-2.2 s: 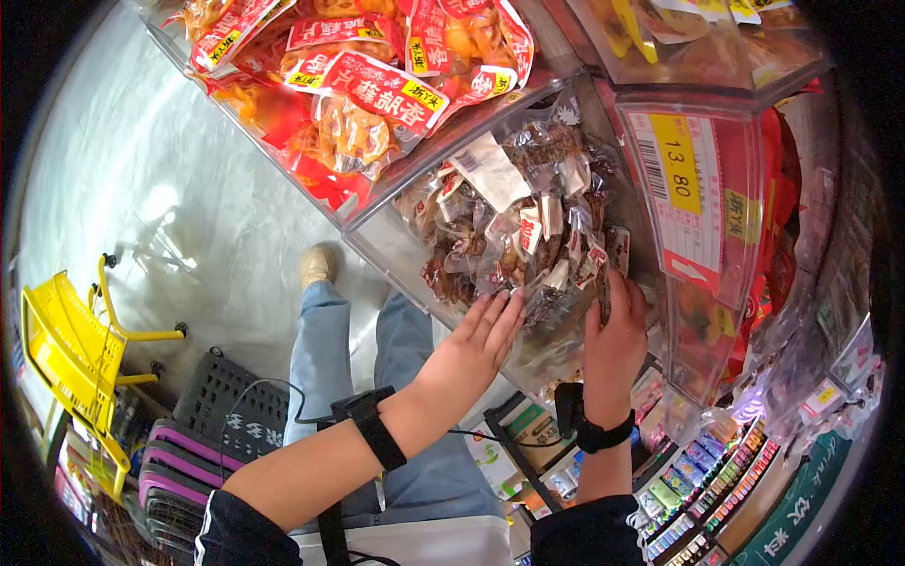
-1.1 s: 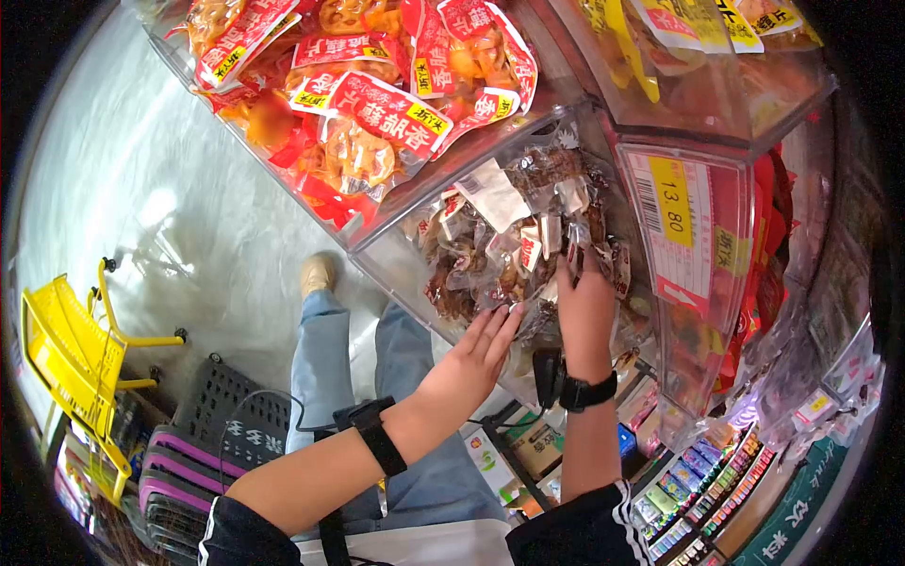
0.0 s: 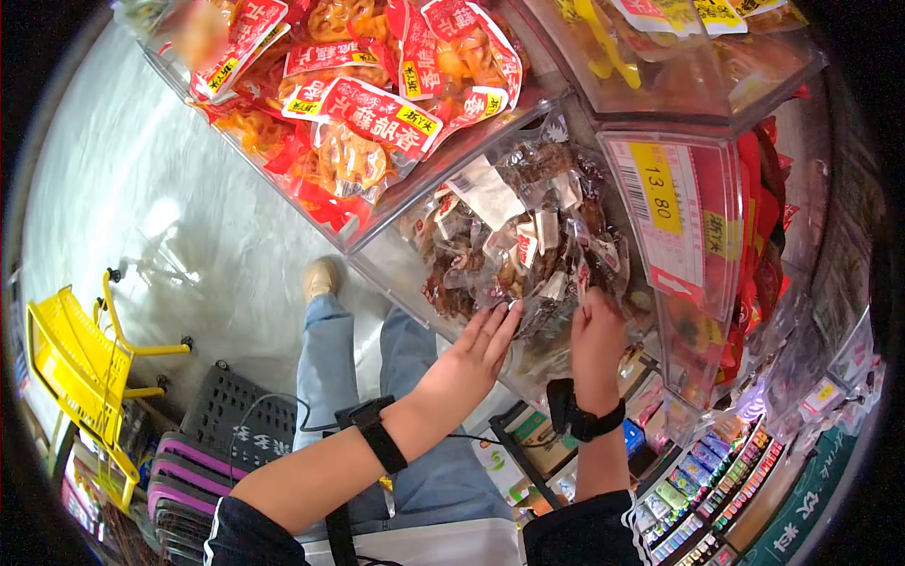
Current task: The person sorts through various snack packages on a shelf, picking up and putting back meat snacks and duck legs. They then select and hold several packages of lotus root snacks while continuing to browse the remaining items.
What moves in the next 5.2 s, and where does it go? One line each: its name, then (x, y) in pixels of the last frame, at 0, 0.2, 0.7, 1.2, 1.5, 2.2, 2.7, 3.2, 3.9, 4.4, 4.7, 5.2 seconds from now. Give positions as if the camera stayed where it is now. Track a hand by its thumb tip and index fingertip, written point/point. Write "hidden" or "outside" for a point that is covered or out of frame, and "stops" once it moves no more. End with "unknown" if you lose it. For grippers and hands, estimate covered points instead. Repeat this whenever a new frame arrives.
dark meat snack packet with red logo: (585, 280) (591, 267) (583, 272) (572, 290) (582, 294) (594, 270) (578, 274) (576, 265) (581, 278) (595, 286) (590, 277) (567, 284)
right hand: (581, 309)/(587, 306) (581, 291)/(591, 299) (544, 305)/(581, 289) (570, 306)/(592, 261) (596, 313)/(585, 285) (593, 308)/(594, 274) (558, 319)/(593, 272) (556, 304)/(577, 259) (601, 312)/(602, 291) (596, 321)/(606, 311) (569, 316)/(584, 311) (564, 335)/(580, 330)

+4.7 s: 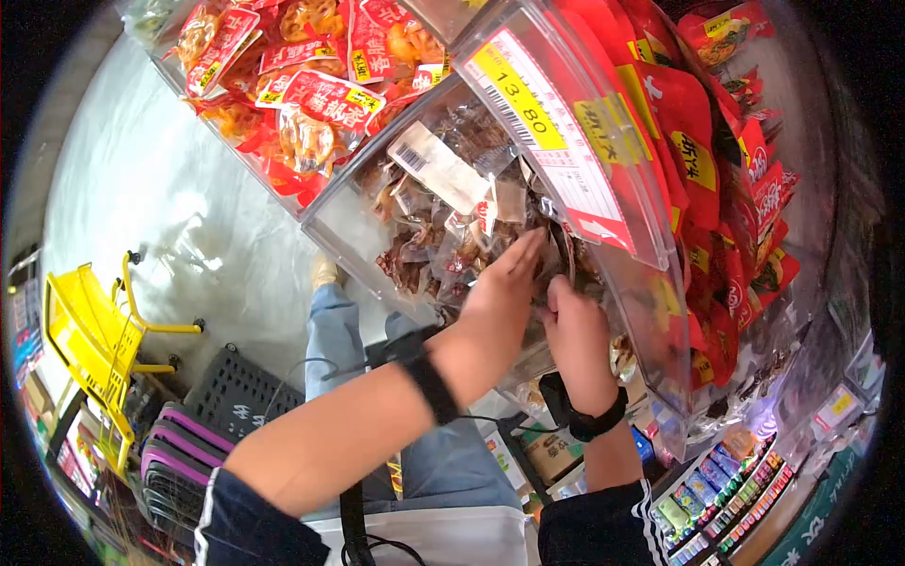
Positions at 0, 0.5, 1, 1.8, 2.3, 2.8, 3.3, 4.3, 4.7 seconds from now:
brown meat snack packet with large white barcode label: (460, 157) (460, 157) (460, 157) (460, 157) (460, 157) (460, 157) (460, 157) (462, 151) (508, 204)
dark meat snack packet with red logo: (563, 258) (534, 263) (534, 263) hidden hidden hidden hidden hidden hidden
left hand: (512, 308)/(528, 263) (425, 370)/(446, 335) (416, 366)/(446, 336) (473, 349)/(484, 319) (522, 349)/(526, 309) (520, 350)/(511, 305) (544, 289)/(536, 257) (489, 284)/(513, 280) (457, 379)/(483, 344)
right hand: (546, 302)/(561, 297) (534, 321)/(552, 316) (536, 315)/(528, 293) (520, 286)/(528, 263) (552, 314)/(552, 314) (565, 319)/(549, 291) (559, 320)/(558, 291) (464, 182)/(468, 101) (545, 265)/(523, 189)

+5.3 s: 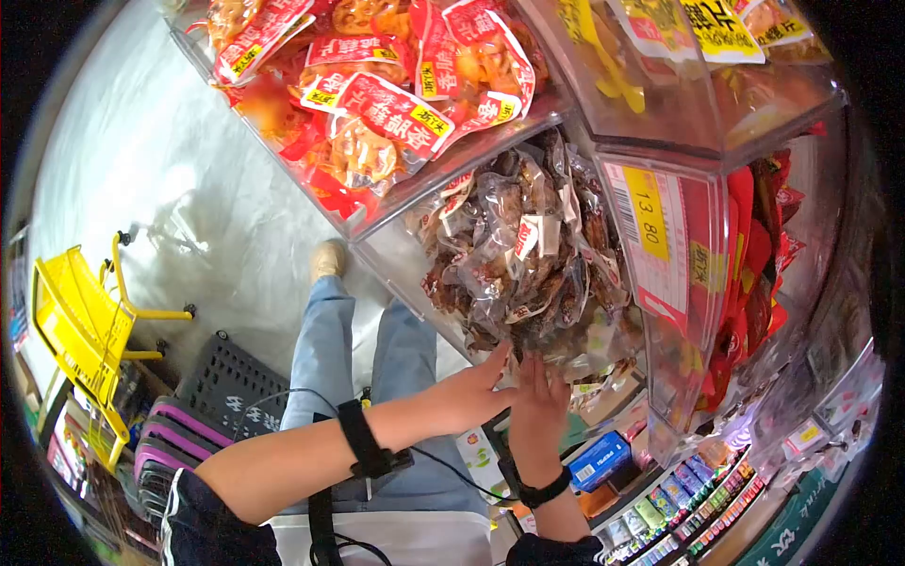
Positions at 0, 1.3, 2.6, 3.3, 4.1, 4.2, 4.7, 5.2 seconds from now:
brown meat snack packet with large white barcode label: (523, 357) (521, 350) (529, 326) hidden hidden hidden hidden hidden
left hand: (511, 393)/(504, 354) (481, 405)/(501, 377) (503, 387)/(519, 362) (509, 335)/(536, 302) (523, 354)/(537, 322) (523, 353)/(537, 322) (512, 360)/(520, 335) (528, 355)/(542, 317)
right hand: (520, 391)/(528, 355) (541, 384)/(538, 379) (530, 366)/(534, 359) (524, 325)/(536, 296) (566, 309)/(578, 307) (570, 311)/(580, 311) (532, 321)/(542, 316) (568, 308)/(581, 284)

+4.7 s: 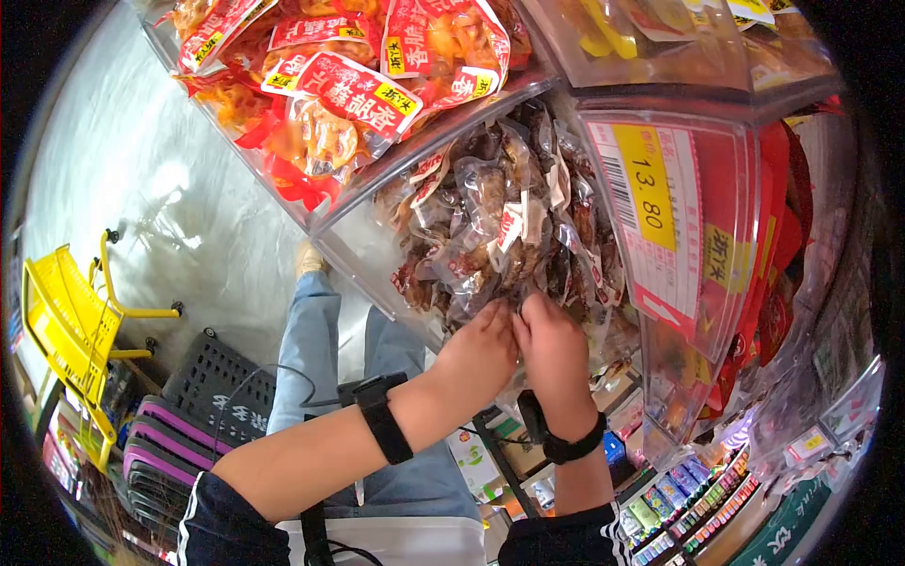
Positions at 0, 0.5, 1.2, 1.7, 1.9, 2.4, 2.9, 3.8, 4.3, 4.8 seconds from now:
clear vacuum-packed duck leg packets: hidden hidden hidden hidden (545, 165) (525, 180) (513, 253) (372, 378) (368, 387) (385, 427)
clear meat snack packet with red and white label: hidden hidden hidden hidden hidden hidden hidden (521, 185) (551, 190) (578, 315)
left hand: (496, 363)/(505, 335) (513, 357)/(529, 316) (528, 347)/(548, 304) (521, 361)/(536, 328) (491, 372)/(507, 338) (453, 348)/(467, 308) (432, 364)/(420, 270) (381, 424)/(371, 362) (372, 437)/(372, 388) (378, 477)/(403, 411)
right hand: (518, 320)/(529, 314) (558, 306)/(572, 279) (568, 333)/(573, 309) (575, 315)/(565, 281) (565, 282)/(583, 239) (520, 192)/(528, 126) (493, 346)/(532, 277) (475, 221)/(515, 133) (550, 222)/(581, 165) (554, 331)/(577, 299)

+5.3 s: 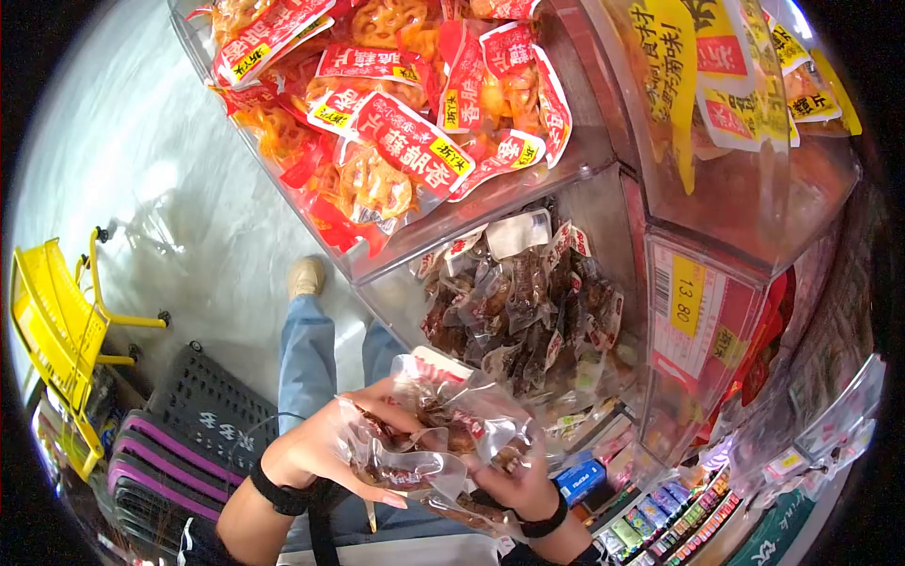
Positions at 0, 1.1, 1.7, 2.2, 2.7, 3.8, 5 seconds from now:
clear vacuum-packed duck leg packets: (393, 456) (318, 443) (298, 465) (311, 475) (298, 473) (284, 469) (289, 457)
clear meat snack packet with red and white label: (467, 417) (391, 414) (390, 452) (402, 476) (396, 479) (380, 479) (385, 470)
roast neck snack packet with cream label: (520, 246) (532, 249) (559, 469) (522, 453) (452, 407) (401, 439) (416, 428)
left hand: (400, 510)/(429, 449) (320, 496)/(351, 431) (290, 475)/(342, 437) (313, 527)/(344, 480) (302, 527)/(340, 479) (274, 528)/(324, 481) (279, 521)/(336, 476)
right hand: (455, 471)/(476, 393) (506, 286)/(570, 219) (489, 448)/(564, 379) (434, 487)/(499, 372) (396, 458)/(440, 361) (566, 238)/(582, 212) (563, 254)/(575, 236)

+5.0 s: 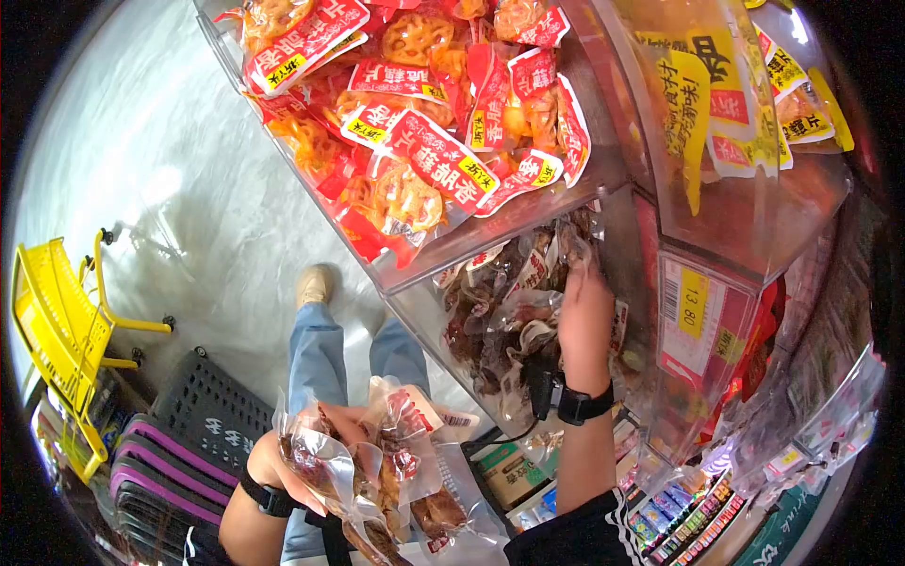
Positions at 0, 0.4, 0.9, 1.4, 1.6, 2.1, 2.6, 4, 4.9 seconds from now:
clear vacuum-packed duck leg packets: (322, 460) (316, 459) (317, 455) (320, 454) (316, 455) (306, 454) (312, 443) (314, 432) (321, 423)
clear meat snack packet with red and white label: (417, 470) (411, 471) (411, 466) (412, 465) (410, 464) (399, 462) (408, 452) (408, 439) (420, 435)
roast neck snack packet with cream label: (450, 427) (445, 426) (445, 423) (445, 423) (442, 422) (429, 421) (440, 413) (440, 403) (464, 405)
dark meat snack packet with small white label: (583, 243) (611, 251) (604, 277) hidden hidden hidden hidden hidden hidden
small dark meat snack packet: hidden hidden (526, 273) (526, 273) (531, 284) (586, 267) (588, 261) (566, 247) hidden
left hand: (312, 524)/(368, 478) (306, 529)/(362, 478) (306, 524)/(363, 473) (313, 521)/(361, 473) (310, 520)/(362, 473) (298, 513)/(348, 469) (304, 505)/(353, 458) (304, 497)/(358, 450) (315, 473)/(365, 441)
right hand: (574, 265)/(584, 248) (615, 277)/(617, 269) (597, 262)/(608, 260) (522, 301)/(543, 248) (522, 315)/(542, 261) (585, 278)/(610, 274) (572, 283)/(584, 287) (562, 256)/(574, 259) (431, 454)/(432, 407)

